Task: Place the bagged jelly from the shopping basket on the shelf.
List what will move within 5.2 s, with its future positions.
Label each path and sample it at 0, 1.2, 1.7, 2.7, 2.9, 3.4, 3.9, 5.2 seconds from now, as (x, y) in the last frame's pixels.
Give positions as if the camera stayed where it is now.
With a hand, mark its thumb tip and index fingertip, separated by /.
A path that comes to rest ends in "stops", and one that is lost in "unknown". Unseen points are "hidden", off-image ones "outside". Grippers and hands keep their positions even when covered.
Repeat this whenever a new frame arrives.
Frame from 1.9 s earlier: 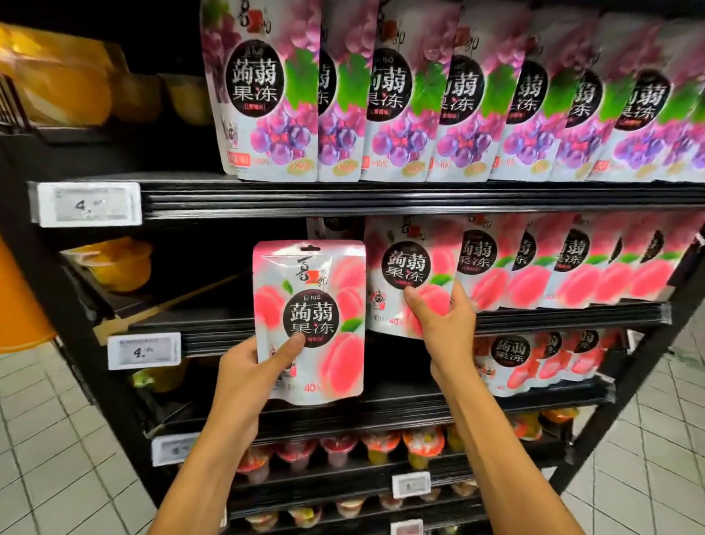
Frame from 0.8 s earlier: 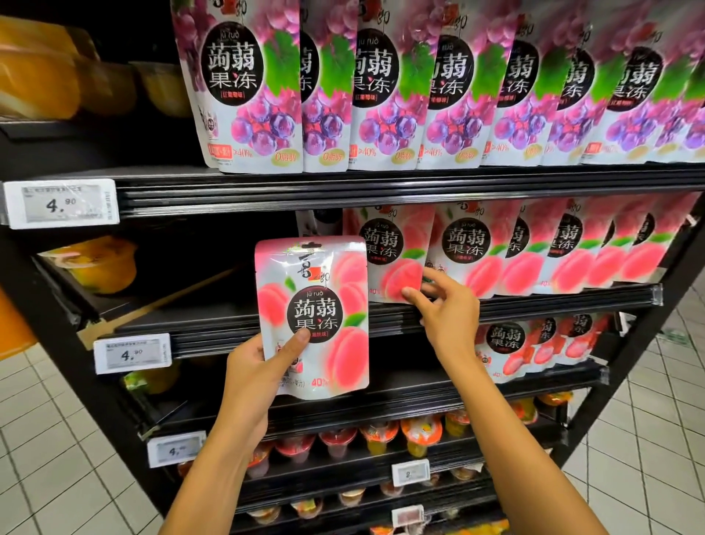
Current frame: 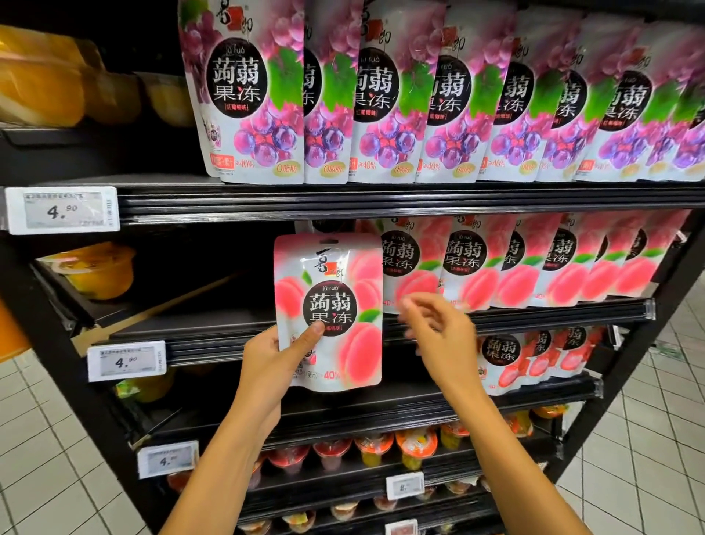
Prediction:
pink peach jelly pouch: (328, 311) (340, 269) stops
left hand: (319, 324)/(320, 329) (338, 336)/(325, 293) (349, 336)/(335, 294) outside outside outside outside outside
right hand: (403, 303)/(401, 299) (372, 300)/(376, 292) (377, 298)/(381, 290) (411, 533)/outside outside outside outside outside

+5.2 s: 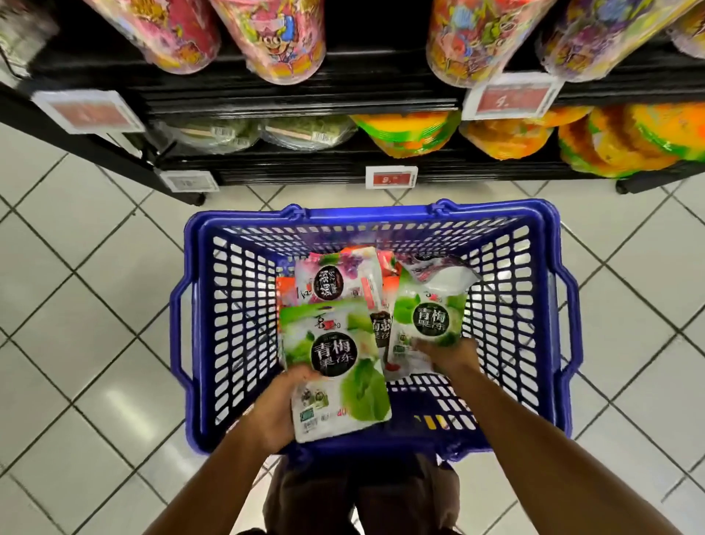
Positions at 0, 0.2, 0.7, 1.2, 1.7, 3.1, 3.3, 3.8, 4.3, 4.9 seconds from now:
green plum jelly pouch: (427, 320) (422, 323) outside hidden hidden hidden hidden hidden hidden hidden
left hand: (324, 388)/(338, 380) (324, 369)/(333, 363) unknown
right hand: (409, 342)/(441, 342) (398, 341)/(415, 335) unknown

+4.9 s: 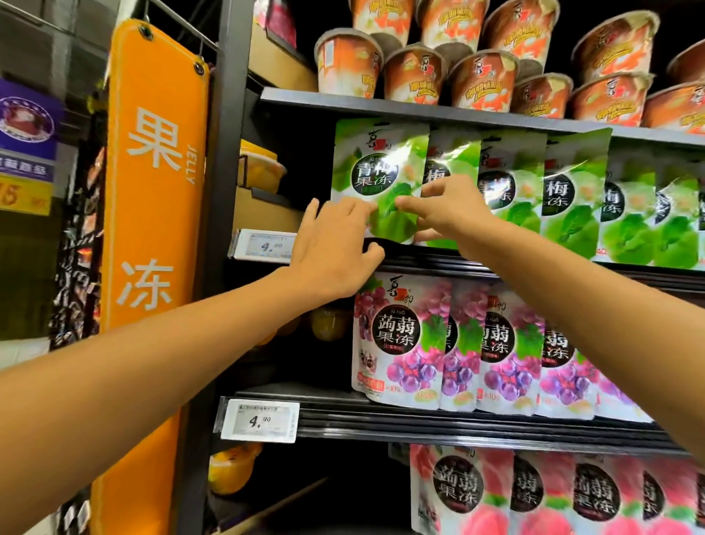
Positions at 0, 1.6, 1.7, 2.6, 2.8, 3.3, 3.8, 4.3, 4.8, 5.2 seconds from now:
left hand: (379, 237)/(376, 200) outside outside unknown
right hand: (394, 202)/(411, 209) outside outside outside outside outside outside outside outside outside

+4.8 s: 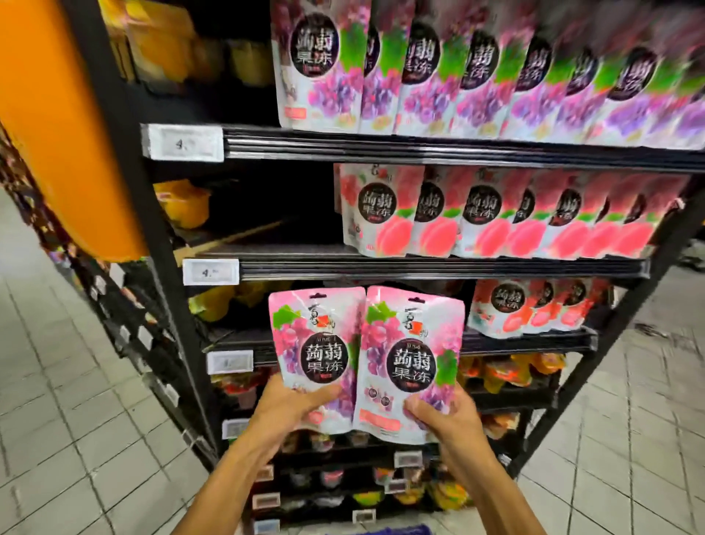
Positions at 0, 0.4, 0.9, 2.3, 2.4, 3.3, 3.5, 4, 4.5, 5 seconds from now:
purple grape jelly pouch: (319, 359) (316, 294) (230, 170) (205, 152) (206, 152) (246, 53) (239, 43) (234, 53) (225, 73) (225, 73)
purple grape jelly pouch: (409, 364) (434, 285) (352, 82) (222, 11) (225, 12) outside stops
left hand: (342, 392)/(334, 368) (342, 333)/(327, 308) (247, 192)/(232, 169) (198, 169)/(193, 141) (199, 171)/(191, 138) (199, 67)/(163, 32) (226, 114)/(207, 55) (229, 141)/(214, 87) (228, 145)/(216, 96) (304, 292)/(311, 287)
right hand: (405, 403)/(411, 389) (427, 331)/(439, 304) (352, 159)/(378, 126) (276, 87)/(306, 74) (277, 86)/(306, 75) (246, 39)/(249, 51) (237, 25)/(240, 40) (255, 89)/(264, 80) (258, 100)/(270, 89) (343, 277)/(344, 276)

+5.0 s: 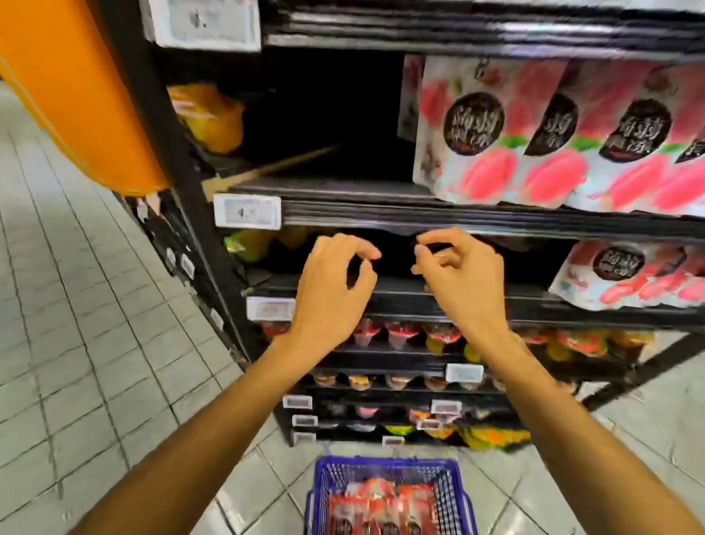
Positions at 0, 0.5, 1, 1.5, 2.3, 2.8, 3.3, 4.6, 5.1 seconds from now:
red strawberry jelly pouch: (345, 521) (345, 521) (345, 521) outside (385, 468) (439, 360) (488, 324) (504, 334) (509, 346)
red strawberry jelly pouch: (387, 524) (387, 524) (387, 524) (389, 528) (437, 471) (544, 391) (619, 365) (587, 285) (566, 280)
left hand: (365, 261)/(374, 255) (361, 510)/(368, 502) outside outside (383, 499)/(375, 485) (439, 386)/(431, 370) (491, 350)/(484, 332) (518, 355)/(494, 343) (519, 369)/(504, 359)
right hand: (417, 245)/(416, 244) (430, 515)/(427, 515) outside outside (440, 505)/(450, 504) (531, 411)/(533, 405) (587, 378)/(586, 369) (564, 299)/(575, 291) (555, 315)/(571, 300)

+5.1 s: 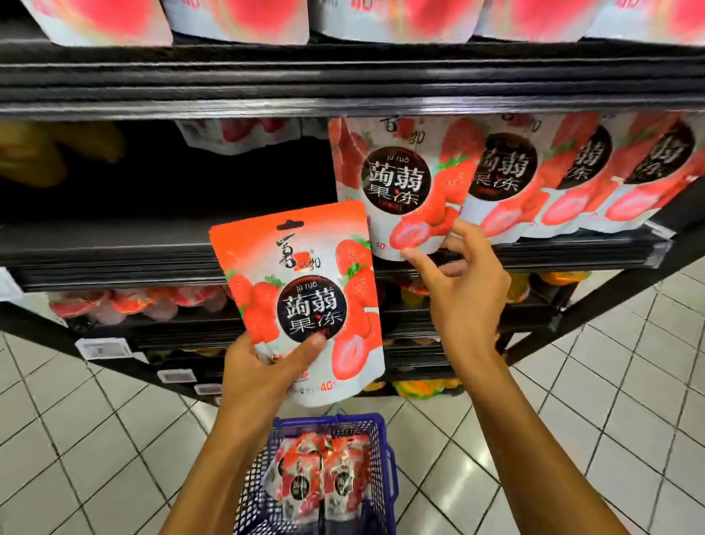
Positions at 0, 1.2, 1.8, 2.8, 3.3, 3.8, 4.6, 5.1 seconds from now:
red strawberry jelly pouch: (304, 306) (328, 190) (317, 187) (324, 164) hidden hidden hidden hidden
red strawberry jelly pouch: (301, 486) (301, 486) (301, 486) (301, 486) (301, 486) (299, 485) (300, 478) (301, 470)
left hand: (318, 341)/(311, 323) (324, 292)/(307, 240) (315, 300)/(291, 234) (287, 353)/(288, 328) (269, 493)/(274, 480) (299, 497)/(287, 484) (302, 489)/(297, 479) (297, 479)/(294, 476)
right hand: (405, 247)/(438, 220) (328, 229)/(343, 217) (347, 242)/(353, 225) (344, 333)/(339, 321) (316, 484)/(315, 484) (333, 487)/(342, 480) (332, 489)/(357, 487) (332, 487)/(343, 490)

